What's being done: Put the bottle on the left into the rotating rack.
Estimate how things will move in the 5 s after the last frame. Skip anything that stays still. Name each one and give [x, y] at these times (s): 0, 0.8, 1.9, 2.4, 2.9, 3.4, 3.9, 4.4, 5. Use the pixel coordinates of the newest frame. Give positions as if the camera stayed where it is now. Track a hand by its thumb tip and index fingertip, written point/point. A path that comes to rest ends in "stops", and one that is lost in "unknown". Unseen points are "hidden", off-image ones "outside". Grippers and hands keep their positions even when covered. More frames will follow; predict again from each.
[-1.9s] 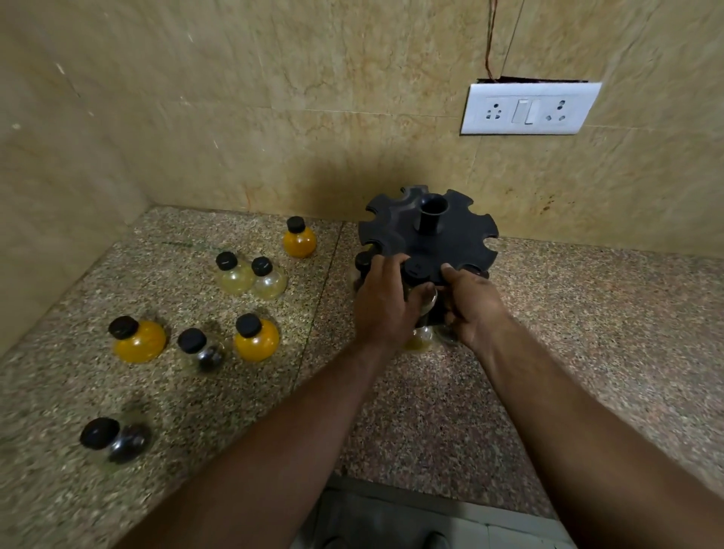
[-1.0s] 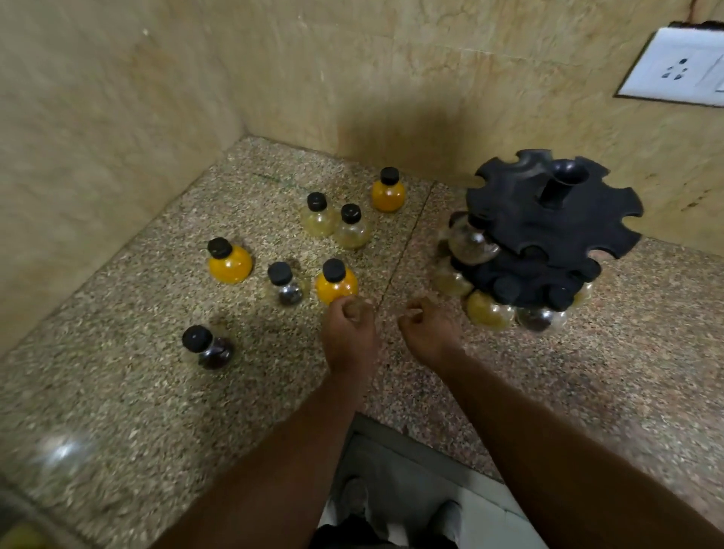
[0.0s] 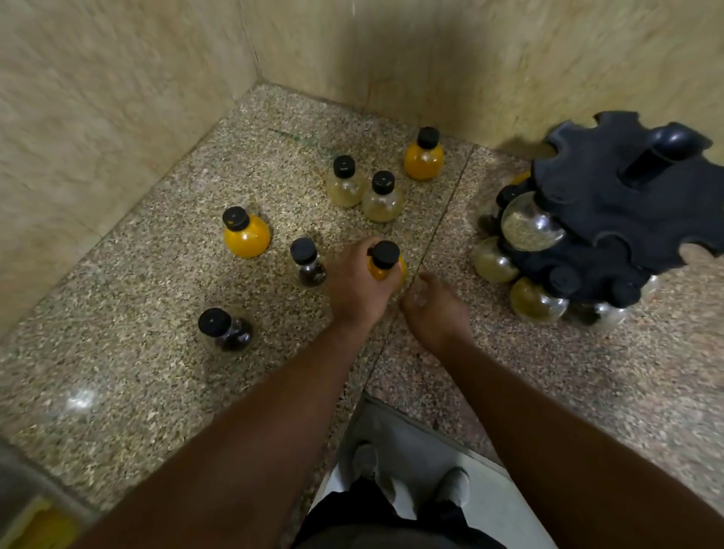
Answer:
black rotating rack: [633, 201] [626, 192] [619, 201] [619, 201] [619, 201] [619, 201] [620, 197] [620, 190] [634, 191]
round orange bottle: [386, 265] [602, 284] [543, 229] stops
clear bottle with dark contents: [308, 264] [308, 264] [308, 264] [308, 264] [313, 258] [369, 266] [556, 301] [631, 286] [589, 258]
left hand: [399, 263]/[378, 240] [629, 282]/[616, 236] [444, 274]/[438, 277] [327, 286]/[292, 281] [326, 257]/[299, 237] [388, 270]/[365, 242] [569, 301]/[555, 257] [654, 275]/[635, 227] [595, 233]/[573, 191]
right hand: [405, 295]/[422, 272] [678, 251]/[659, 262] [499, 282]/[486, 280] [356, 319]/[377, 288] [337, 333]/[369, 282] [410, 288]/[426, 272] [662, 279]/[618, 289] [681, 247]/[668, 256] [630, 245]/[620, 259]

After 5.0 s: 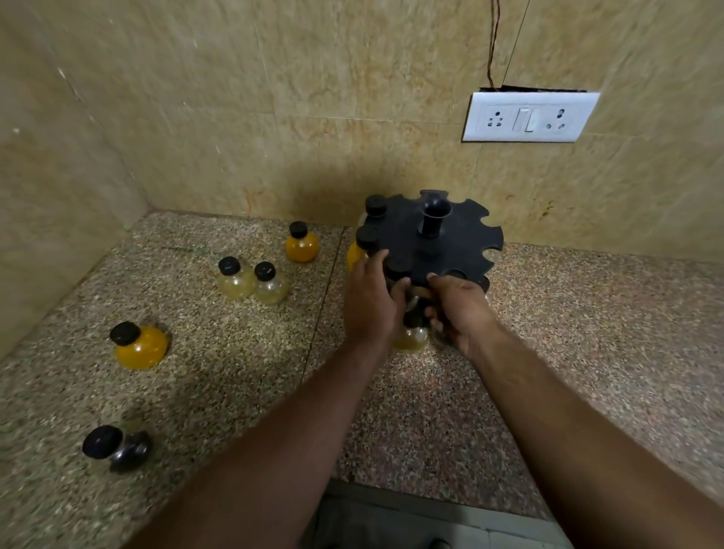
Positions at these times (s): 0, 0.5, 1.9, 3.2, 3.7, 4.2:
clear bottle with dark contents: [405, 292] [368, 231] stops
clear bottle with dark contents: [121, 448] [121, 448] [236, 352] [421, 296] [382, 272] [382, 272]
left hand: [404, 274]/[383, 249] [297, 348]/[286, 344] [248, 352]/[226, 337] [426, 282]/[405, 260] [333, 291]/[337, 292] [279, 295]/[262, 287]
right hand: [430, 277]/[425, 288] [321, 357]/[323, 361] [277, 372]/[296, 340] [447, 279]/[437, 282] [362, 319]/[352, 326] [289, 326]/[298, 314]

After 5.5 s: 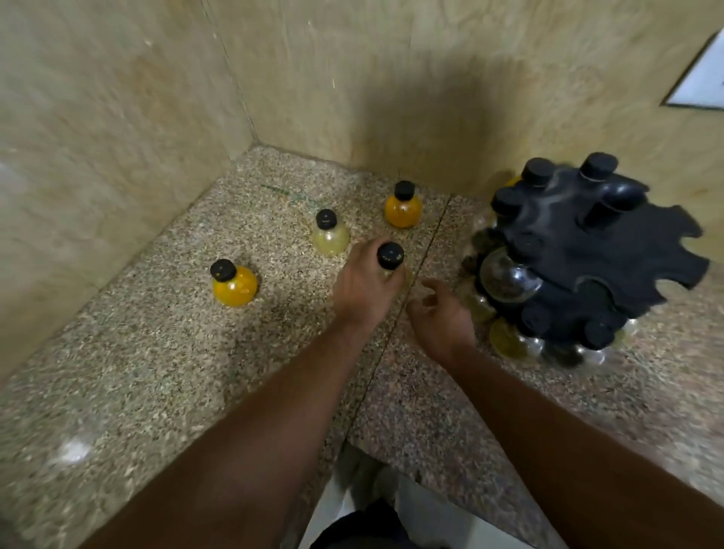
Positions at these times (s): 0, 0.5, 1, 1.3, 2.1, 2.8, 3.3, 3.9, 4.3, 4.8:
pale yellow bottle: [388, 266] [515, 339] [581, 323] [580, 315] [494, 236] stops
round orange bottle: [403, 207] [403, 207] [403, 207] [403, 207] [403, 207] [403, 207] [403, 205] [403, 206] [406, 207] [461, 283]
left hand: [406, 264]/[386, 238] [545, 341]/[515, 305] [613, 316]/[591, 270] [613, 304]/[589, 261] [479, 252]/[467, 225] [394, 233]/[378, 217] [406, 202]/[390, 183] [409, 199]/[397, 183] [418, 200]/[403, 183] [483, 279]/[458, 249]
right hand: [411, 298]/[425, 278] [596, 316]/[571, 315] [623, 283]/[612, 296] [631, 286]/[621, 293] [500, 300]/[482, 310] [399, 266]/[411, 257] [377, 269]/[407, 242] [381, 261]/[406, 239] [387, 272]/[406, 254] [498, 307]/[489, 317]

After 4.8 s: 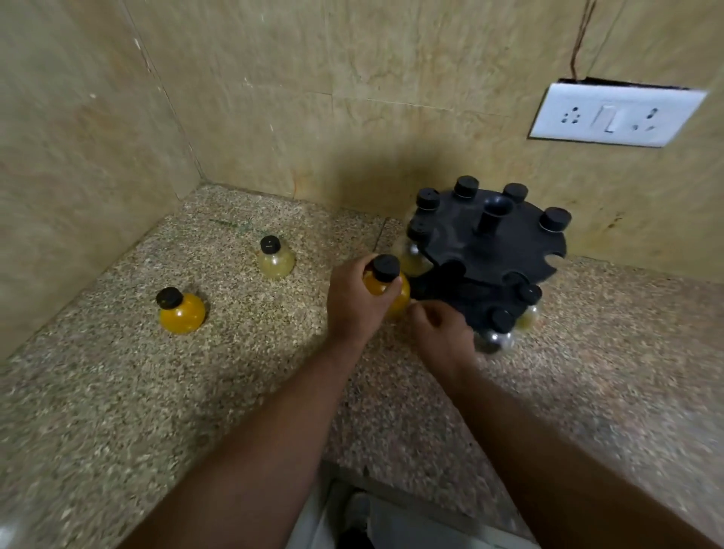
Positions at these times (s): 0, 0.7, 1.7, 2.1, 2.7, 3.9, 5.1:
round orange bottle: [387, 288] [439, 299] [441, 280] [410, 241] stops
pale yellow bottle: [275, 258] [275, 258] [275, 258] [275, 258] [275, 258] [328, 259] [456, 297]
left hand: [401, 280]/[379, 258] [455, 291]/[435, 257] [449, 269]/[430, 238] [371, 271]/[355, 250] [285, 263]/[254, 252] [339, 253]/[320, 239] [475, 285]/[458, 253]
right hand: [415, 303]/[410, 312] [493, 281]/[486, 287] [482, 278]/[467, 288] [383, 291]/[379, 309] [300, 296]/[318, 276] [334, 269]/[355, 258] [489, 273]/[481, 278]

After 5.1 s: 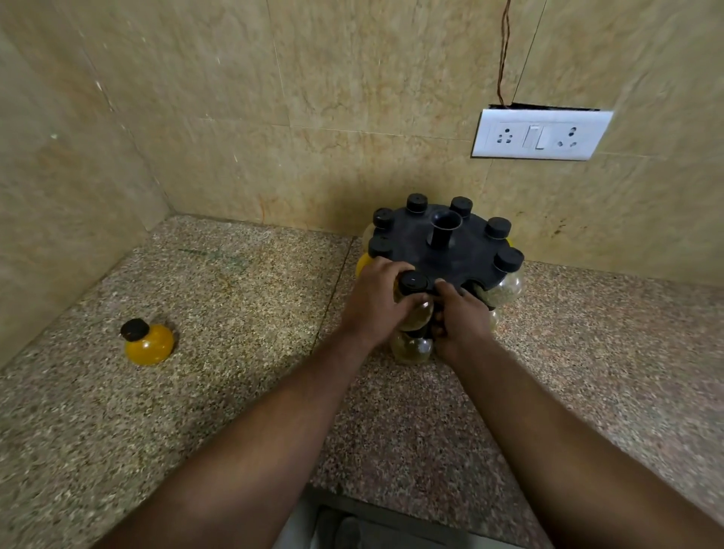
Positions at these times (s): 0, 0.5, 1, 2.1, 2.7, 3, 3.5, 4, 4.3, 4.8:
black rotating rack: [441, 249] [442, 248] [443, 246] [381, 289] [381, 289] [381, 289] [381, 289] [445, 247] stops
pale yellow bottle: [415, 308] [416, 303] [414, 297] [377, 257] stops
round orange bottle: [148, 343] [148, 343] [148, 343] [148, 343] [165, 331] [215, 300] [328, 277] [404, 306] [438, 316] [436, 310]
left hand: [426, 294]/[409, 265] [423, 290]/[408, 264] [422, 280]/[405, 257] [162, 350]/[115, 361] [159, 321]/[139, 318] [218, 291]/[196, 284] [340, 272]/[321, 259] [420, 303]/[401, 281] [452, 298]/[432, 273] [447, 292]/[424, 266]
right hand: [439, 282]/[432, 288] [436, 280]/[436, 285] [432, 278]/[434, 285] [202, 367]/[220, 337] [203, 369]/[217, 332] [242, 316]/[255, 297] [361, 272]/[378, 267] [442, 295]/[431, 297] [475, 289]/[468, 302] [458, 287]/[463, 300]

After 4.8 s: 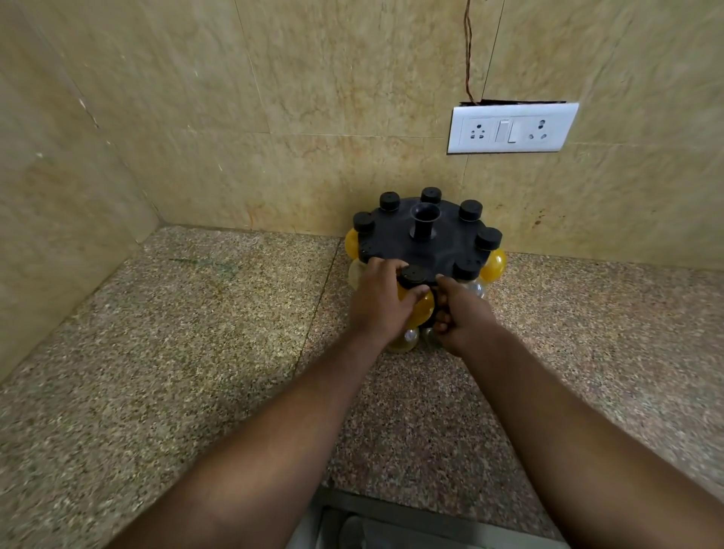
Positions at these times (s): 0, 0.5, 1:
left hand: [424, 285]/[401, 261] [426, 277]/[399, 259] [417, 300]/[387, 270]
right hand: [435, 279]/[440, 292] [433, 279]/[432, 291] [446, 296]/[438, 301]

